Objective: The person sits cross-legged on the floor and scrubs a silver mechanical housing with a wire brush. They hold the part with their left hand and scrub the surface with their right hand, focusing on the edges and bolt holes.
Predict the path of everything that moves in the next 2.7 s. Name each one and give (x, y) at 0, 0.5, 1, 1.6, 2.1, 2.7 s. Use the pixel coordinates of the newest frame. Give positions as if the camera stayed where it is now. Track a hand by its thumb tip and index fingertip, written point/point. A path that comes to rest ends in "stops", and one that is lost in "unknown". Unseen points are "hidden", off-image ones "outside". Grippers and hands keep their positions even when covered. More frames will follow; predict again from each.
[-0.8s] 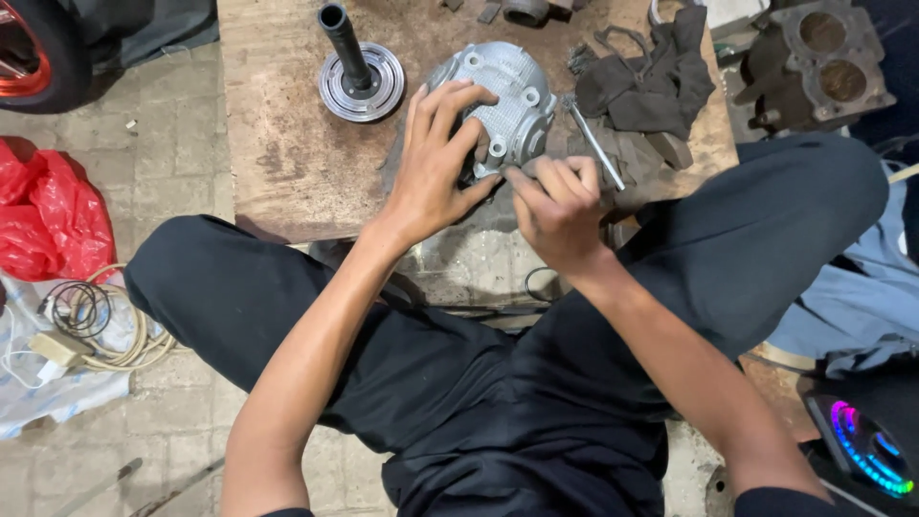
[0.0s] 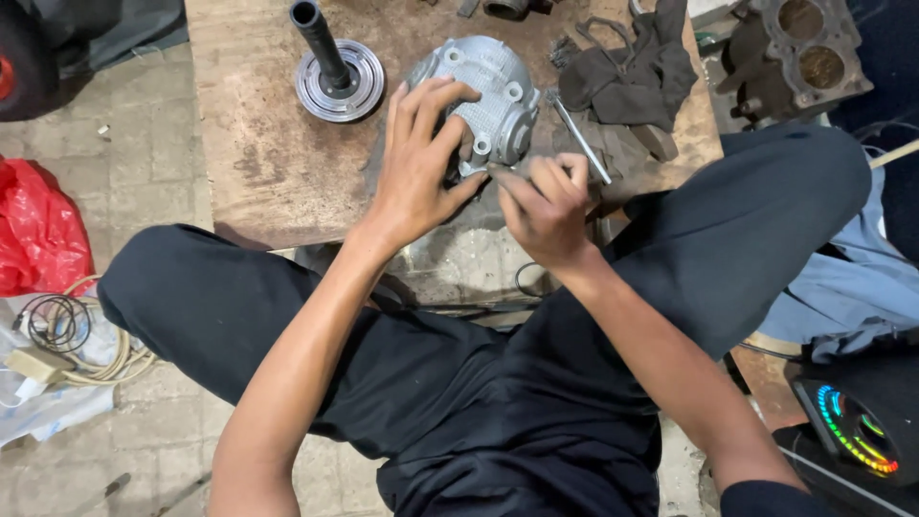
slim silver metal tool: (580, 138) (580, 138) (580, 138) (580, 138) (588, 147) (568, 191)
left hand: (479, 177)/(455, 157) (478, 176)/(454, 159) (498, 152)/(462, 65) (472, 102)/(453, 40) (443, 68)/(441, 49) (469, 101)/(470, 73)
right hand: (509, 179)/(498, 171) (499, 182)/(493, 171) (541, 175)/(534, 163) (541, 156)/(540, 122) (577, 152)/(589, 149) (574, 205)/(568, 182)

